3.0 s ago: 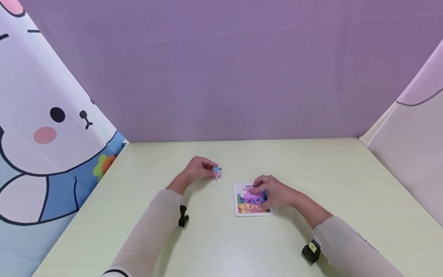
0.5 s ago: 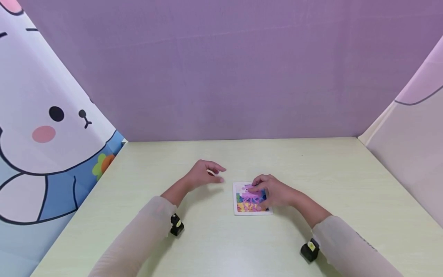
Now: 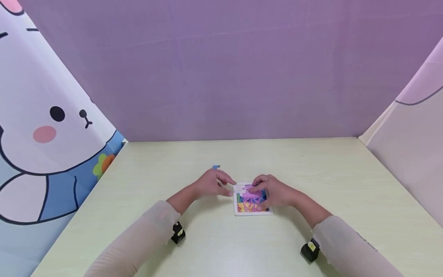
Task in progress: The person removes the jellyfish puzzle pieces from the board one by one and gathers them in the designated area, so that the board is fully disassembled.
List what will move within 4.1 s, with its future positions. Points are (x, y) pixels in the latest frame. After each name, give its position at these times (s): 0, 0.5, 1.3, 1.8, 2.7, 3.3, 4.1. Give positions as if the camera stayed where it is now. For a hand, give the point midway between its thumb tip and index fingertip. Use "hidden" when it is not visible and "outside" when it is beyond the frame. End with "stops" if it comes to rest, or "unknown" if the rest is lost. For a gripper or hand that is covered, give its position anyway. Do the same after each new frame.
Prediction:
green and pink puzzle piece: (242, 198) (242, 198) (241, 198) (242, 197) (237, 191) (225, 186) (205, 172)
left hand: (232, 190) (240, 200) (242, 202) (243, 201) (237, 194) (224, 189) (204, 174)

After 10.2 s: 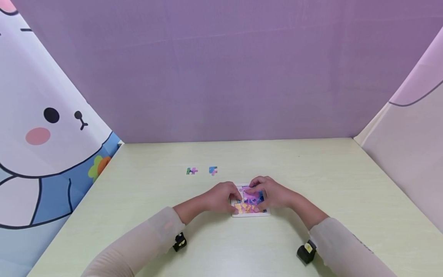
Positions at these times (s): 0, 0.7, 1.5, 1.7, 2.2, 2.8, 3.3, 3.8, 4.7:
yellow and orange puzzle piece: (239, 208) (238, 206) (227, 192) (223, 189) (211, 184) (192, 176) (180, 170) (175, 171) (176, 170)
left hand: (238, 208) (237, 204) (226, 189) (222, 186) (210, 180) (191, 172) (179, 167) (174, 166) (174, 168)

